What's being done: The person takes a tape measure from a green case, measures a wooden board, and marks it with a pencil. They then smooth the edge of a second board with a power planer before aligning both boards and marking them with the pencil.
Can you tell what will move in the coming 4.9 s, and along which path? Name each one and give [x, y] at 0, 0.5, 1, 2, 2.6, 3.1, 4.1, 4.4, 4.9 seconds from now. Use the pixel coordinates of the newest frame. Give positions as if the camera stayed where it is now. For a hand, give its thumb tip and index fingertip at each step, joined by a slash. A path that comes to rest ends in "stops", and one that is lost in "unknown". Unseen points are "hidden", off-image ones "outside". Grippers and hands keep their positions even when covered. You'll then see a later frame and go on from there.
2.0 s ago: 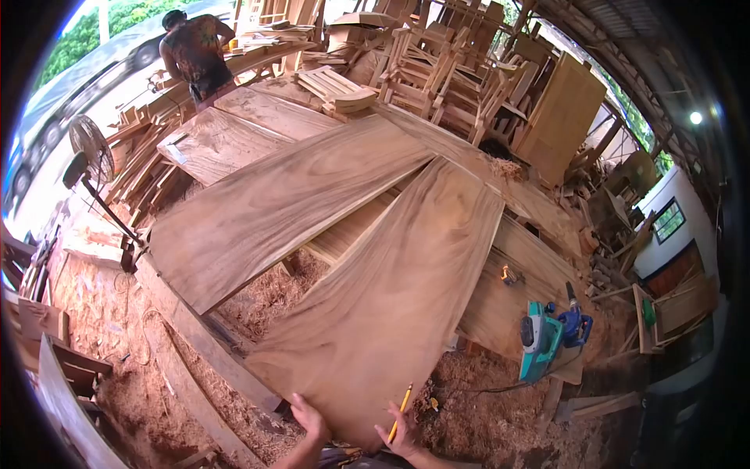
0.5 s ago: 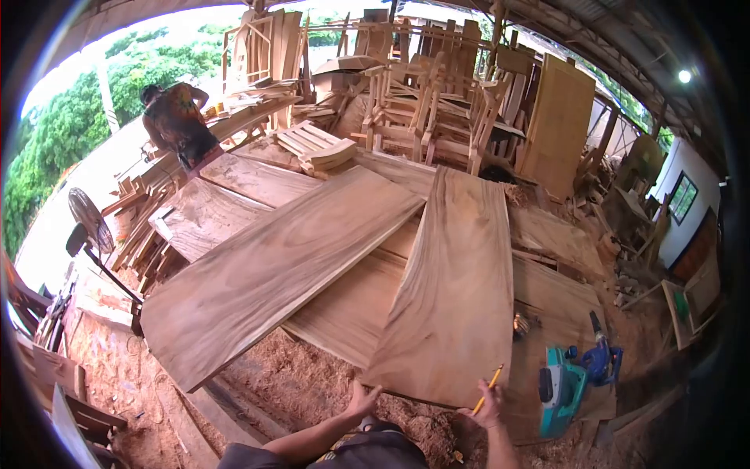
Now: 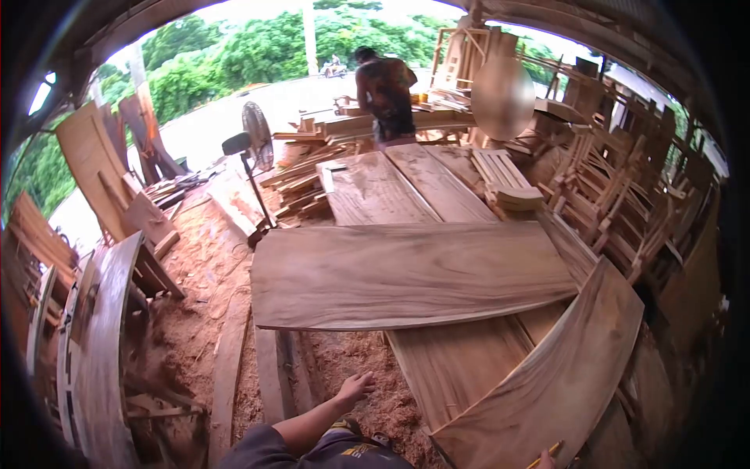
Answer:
wide wooden board with oval grain: [416, 273] [416, 273] [408, 276] [356, 281] [332, 334] [354, 364] [214, 420] [210, 414] [255, 375]
left hand: [371, 373]/[374, 380] [373, 327]/[378, 333] [352, 305]/[354, 309] [303, 279]/[304, 285] [240, 337]/[242, 334] [235, 385]/[241, 384] [197, 384]/[198, 387] [206, 383]/[207, 381] [256, 357]/[253, 352]
right hand: outside/[541, 456] [508, 462]/[531, 445] [466, 430]/[485, 417] [480, 333]/[507, 311] [503, 349]/[501, 320] [513, 361]/[518, 330] outside outside outside

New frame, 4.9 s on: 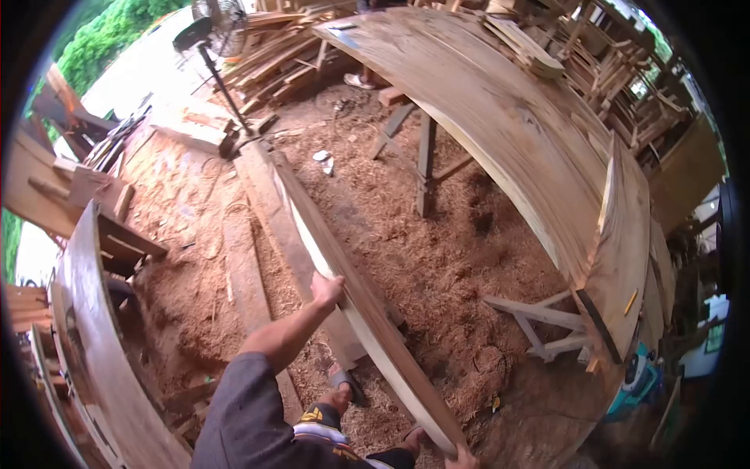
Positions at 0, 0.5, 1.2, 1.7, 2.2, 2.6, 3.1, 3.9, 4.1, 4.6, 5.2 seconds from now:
wide wooden board with oval grain: [352, 305] [333, 267] [362, 309] [362, 312] [357, 314] [357, 314] [357, 314] [362, 342] [348, 332] [361, 347] [344, 334]
teal power planer: [634, 385] [634, 385] [634, 385] [634, 368] [566, 404] [473, 430] [443, 407] [362, 333] [383, 353] [424, 399] [380, 352]
left hand: [341, 278]/[327, 274] [333, 247]/[315, 240] [419, 389]/[393, 372] [420, 393]/[406, 384] unknown
right hand: [448, 455]/[459, 446] [402, 381]/[410, 373] [609, 384]/[613, 380] [615, 391]/[618, 389] unknown

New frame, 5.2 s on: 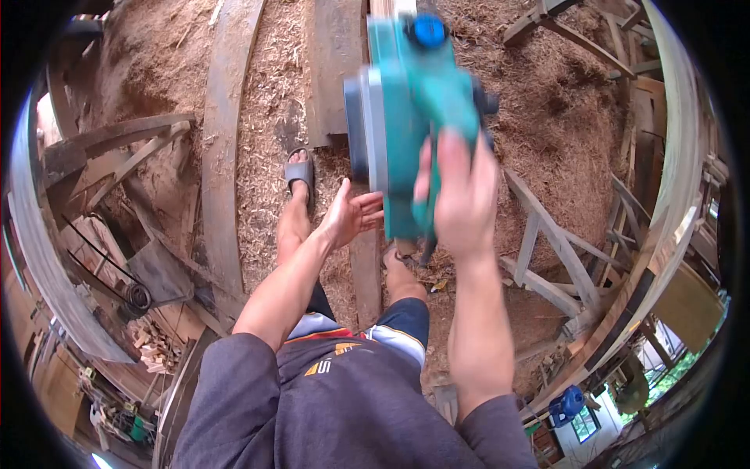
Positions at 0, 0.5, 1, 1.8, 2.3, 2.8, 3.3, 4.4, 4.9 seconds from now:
wide wooden board with oval grain: [387, 14] [393, 48] [392, 58] [410, 111] [401, 88] [392, 3] [395, 61] [398, 90] [393, 12]
teal power planer: [416, 117] [415, 222] outside [444, 348] [415, 293] [413, 80] outside [444, 342] [427, 161]
left hand: [348, 179]/[382, 193] [348, 177]/[385, 195] [342, 176]/[386, 194] [413, 213]/[390, 168] [350, 195]/[386, 209] [351, 194]/[388, 209] [342, 192]/[387, 211] [377, 260]/[382, 216] [380, 272]/[389, 242]
right hand: [444, 137]/[431, 139] [426, 307]/[423, 287] unknown

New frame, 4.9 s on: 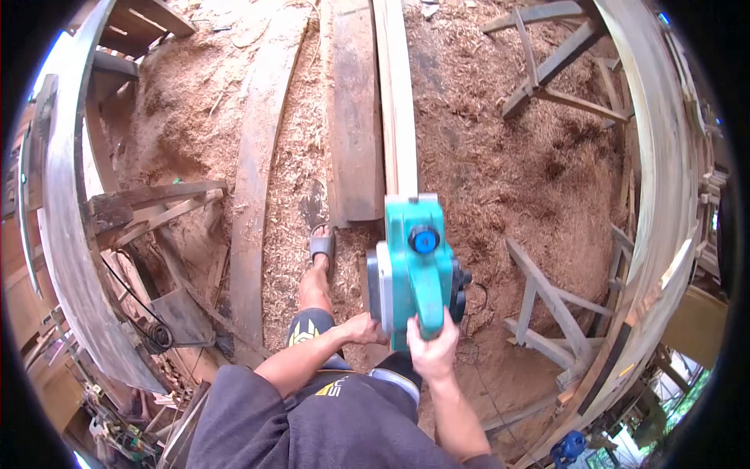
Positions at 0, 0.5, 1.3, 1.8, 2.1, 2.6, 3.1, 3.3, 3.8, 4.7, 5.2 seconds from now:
wide wooden board with oval grain: [398, 123] [394, 99] [390, 77] [420, 135] [415, 143] [405, 129] [399, 115] [394, 82] [432, 196] [511, 432] [631, 344]
teal power planer: [416, 272] [390, 25] [452, 315] [550, 456] [571, 434] stops
left hand: [387, 340]/[395, 316] [405, 321]/[402, 287] [373, 260]/[389, 271] [420, 295]/[406, 281] [415, 315]/[403, 304] [403, 322]/[389, 309] [373, 339]/[378, 326] [312, 338]/[315, 327] [358, 247]/[367, 259] unknown
right hand: [413, 319]/[419, 316] outside [473, 367]/[486, 335] outside [584, 451]/[584, 450] [588, 444]/[586, 445] [408, 342]/[447, 313] [395, 283]/[413, 275] outside/[450, 463] unknown

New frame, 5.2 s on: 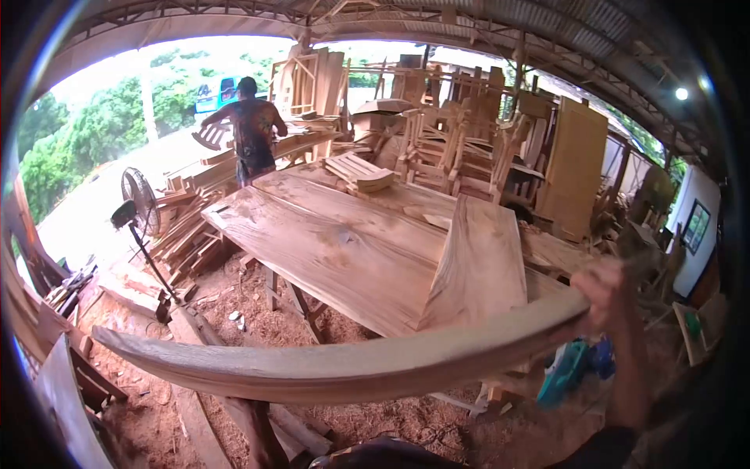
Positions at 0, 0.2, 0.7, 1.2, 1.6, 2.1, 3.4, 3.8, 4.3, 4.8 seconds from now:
wide wooden board with a small knot: [483, 260] [483, 260] [483, 260] [483, 260] [483, 260] [483, 260] [483, 260] [476, 280] [448, 314] [418, 332]
wide wooden board with oval grain: [340, 369] [352, 337] [329, 345] [328, 355] [344, 361] [318, 320] [329, 282] stops
yellow pencil: [505, 321] [505, 321] [505, 321] [505, 321] [505, 321] [505, 321] [520, 322] [510, 324] [494, 369] [476, 407]
right hand: [549, 333]/[582, 288] [528, 261]/[546, 224] [446, 235]/[449, 215] [407, 278]/[407, 268] [416, 266]/[416, 263] [408, 292]/[407, 265] [522, 329]/[524, 328] [512, 333]/[514, 331] [494, 380]/[497, 381] [466, 417]/[460, 418]

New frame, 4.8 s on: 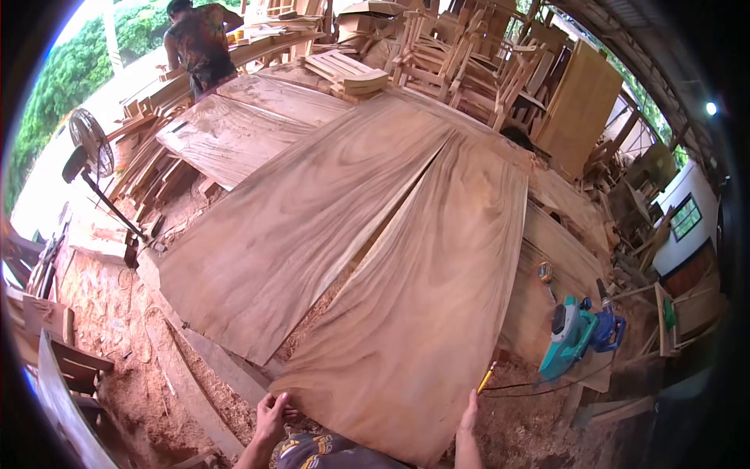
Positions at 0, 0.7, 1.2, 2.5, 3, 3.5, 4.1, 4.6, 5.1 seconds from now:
wide wooden board with a small knot: [428, 287] [417, 268] [397, 263] [370, 285] [463, 188] [483, 128] [447, 127] [434, 140] [427, 157]
yellow pencil: [485, 379] [476, 370] [478, 364] [462, 354] [502, 235] [495, 235] [487, 138] [474, 146] [470, 143]
left hand: [284, 393]/[286, 395] [274, 374]/[276, 373] [269, 352]/[265, 356] [198, 292]/[209, 293] [226, 275]/[204, 276] [408, 185]/[391, 169] [404, 188]/[385, 176] stops
right hand: [474, 391]/[466, 388] [463, 380]/[463, 377] [465, 374]/[466, 373] [446, 354]/[441, 353] [489, 261]/[493, 275] [492, 251]/[495, 260] [487, 138]/[485, 141] [475, 145]/[479, 151] [470, 144]/[476, 144]

